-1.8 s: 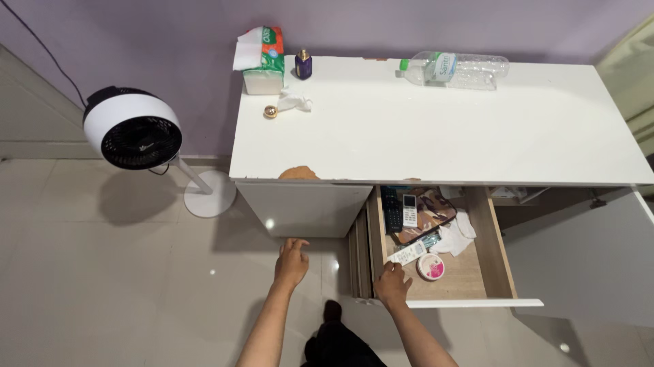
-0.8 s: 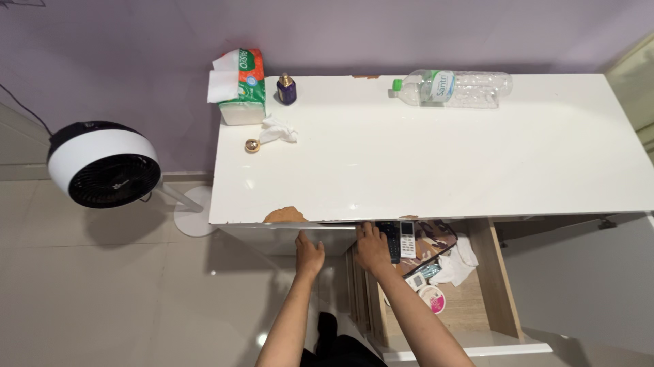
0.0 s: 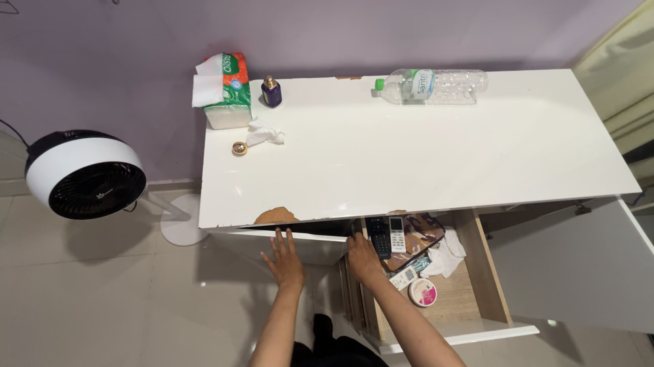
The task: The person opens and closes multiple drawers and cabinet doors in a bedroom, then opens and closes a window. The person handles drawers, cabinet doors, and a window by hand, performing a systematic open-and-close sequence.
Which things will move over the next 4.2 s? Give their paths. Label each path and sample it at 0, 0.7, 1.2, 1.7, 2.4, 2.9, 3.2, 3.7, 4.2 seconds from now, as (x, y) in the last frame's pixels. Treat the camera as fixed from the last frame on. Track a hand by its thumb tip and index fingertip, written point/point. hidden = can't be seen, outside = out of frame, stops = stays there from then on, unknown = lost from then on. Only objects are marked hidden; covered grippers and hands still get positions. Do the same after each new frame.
white hinged cabinet door: (286, 247) (278, 262) (272, 271) (268, 283) (241, 295) (222, 299) (222, 295) (224, 293) (219, 298)
left hand: (292, 268)/(287, 229) (274, 285)/(284, 244) (258, 294)/(276, 255) (270, 297)/(267, 268) (253, 324)/(237, 292) (200, 349)/(197, 309) (208, 343)/(208, 335) (210, 344)/(210, 328) (206, 357)/(205, 342)
right hand: (355, 260)/(351, 240) (340, 299)/(348, 259) (329, 316)/(341, 279) (326, 338)/(324, 316) (318, 354)/(312, 343) (284, 355)/(277, 332) (255, 361)/(238, 328) (237, 366)/(207, 337) outside/(201, 348)

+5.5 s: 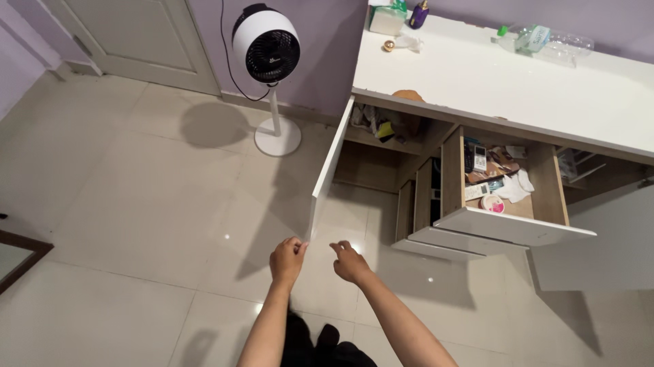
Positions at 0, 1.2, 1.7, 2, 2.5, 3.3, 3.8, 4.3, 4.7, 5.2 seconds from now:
left hand: (305, 246)/(299, 250) (122, 240)/(119, 227) (149, 168)/(144, 163) (183, 116)/(183, 107) (266, 116)/(265, 110) (293, 167)/(296, 163) (291, 268)/(304, 269) outside outside outside
right hand: (340, 264)/(333, 244) (168, 235)/(158, 229) (187, 167)/(181, 155) (226, 124)/(225, 101) (288, 140)/(301, 123) (286, 205)/(308, 206) (266, 325)/(288, 344) outside outside outside

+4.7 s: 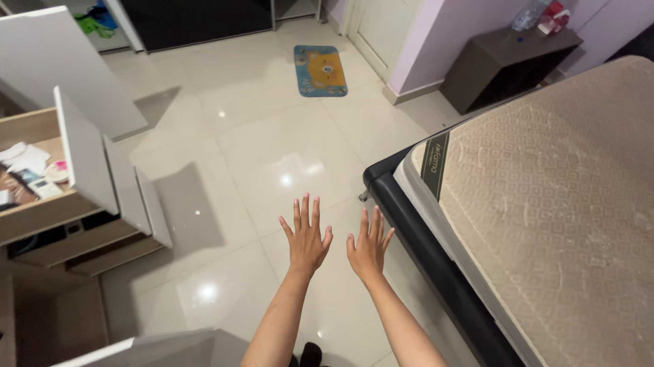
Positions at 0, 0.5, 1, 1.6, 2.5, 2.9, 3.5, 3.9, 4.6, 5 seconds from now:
left hand: (329, 228)/(316, 198) (295, 150)/(284, 126) (265, 102)/(256, 78) (290, 48)/(282, 27) outside outside outside outside outside outside
right hand: (350, 236)/(365, 209) (318, 166)/(330, 142) (283, 108)/(297, 84) (297, 55)/(304, 33) outside outside outside outside stops

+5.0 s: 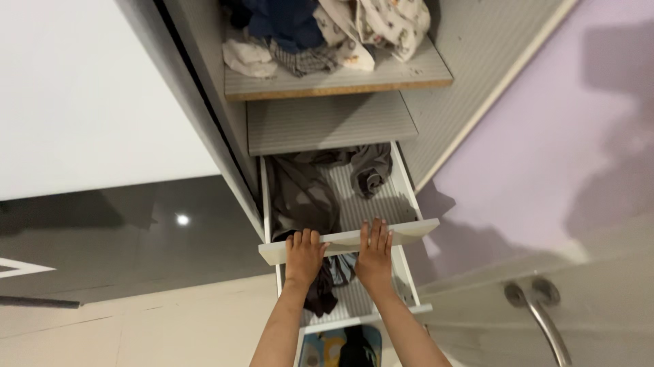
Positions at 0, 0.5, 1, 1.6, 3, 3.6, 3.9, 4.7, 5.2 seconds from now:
cream striped drawer with gray garment: (347, 232) (352, 223) (351, 218) (347, 215) (328, 212) stops
cream striped drawer with dark and blue clothes: (353, 304) (353, 304) (353, 304) (353, 304) (353, 304) (353, 304) (353, 304) (315, 340) (313, 322)
left hand: (326, 244)/(313, 240) (330, 230)/(318, 223) (318, 230)/(321, 203) (318, 224)/(328, 195) (312, 239)/(317, 203) (284, 349)/(266, 318) outside outside outside/(289, 342)
right hand: (367, 254)/(367, 222) (368, 240)/(367, 211) (366, 239)/(361, 207) (365, 237)/(355, 215) (357, 238)/(344, 214) (324, 313)/(314, 279) outside/(310, 351) outside (316, 360)/(309, 335)

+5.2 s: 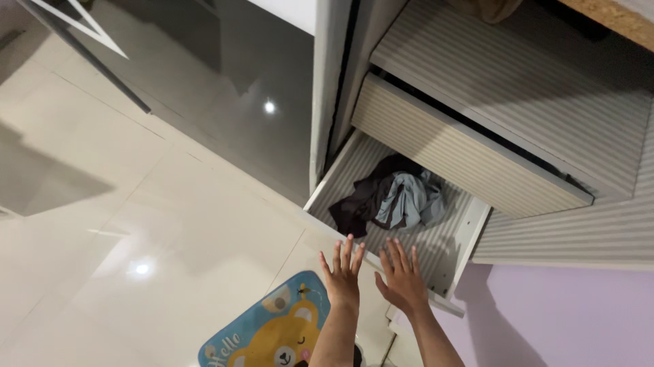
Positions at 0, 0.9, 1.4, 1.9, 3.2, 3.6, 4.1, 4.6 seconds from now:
cream striped drawer with dark and blue clothes: (388, 243) (396, 188) (399, 164) (392, 150) (393, 164) stops
white and black sliding wardrobe door: (204, 66) (204, 66) (204, 66) (204, 66) (204, 66) (204, 66) outside outside
left hand: (348, 278)/(362, 241) (370, 207)/(384, 174) (378, 177)/(388, 145) (373, 165)/(379, 135) (335, 146)/(338, 128) (315, 58)/(301, 37) (310, 20)/(292, 15) (305, 21)/(285, 16)
right hand: (377, 272)/(382, 248) (400, 194)/(399, 173) (405, 170)/(397, 154) (393, 160)/(385, 146) (381, 169)/(375, 154) (328, 103)/(331, 63) (295, 55)/(315, 46) (291, 55)/(310, 39)

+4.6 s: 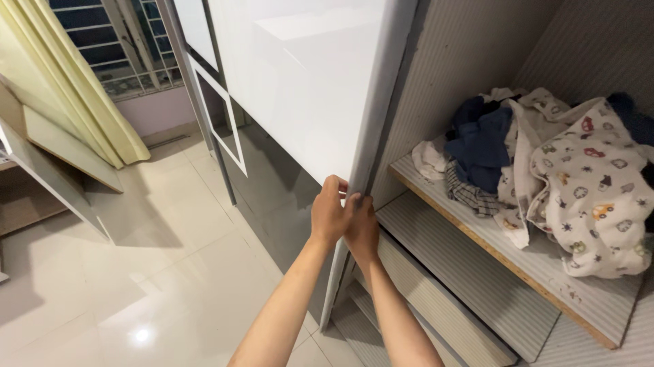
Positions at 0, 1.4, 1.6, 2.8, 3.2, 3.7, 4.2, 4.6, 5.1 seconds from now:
white and black sliding wardrobe door: (286, 138) (302, 122) (304, 121) (326, 118) (331, 129) (324, 129) (338, 136) (350, 138) (349, 130)
left hand: (358, 195)/(345, 188) (316, 176)/(291, 134) (317, 174)/(292, 134) unknown
right hand: (342, 207)/(361, 200) (332, 186)/(324, 159) (331, 184)/(323, 158) (347, 193)/(340, 169) (357, 198)/(347, 171) (363, 201)/(354, 172) (380, 212)/(376, 186) (398, 230)/(395, 201) (404, 204)/(412, 177)

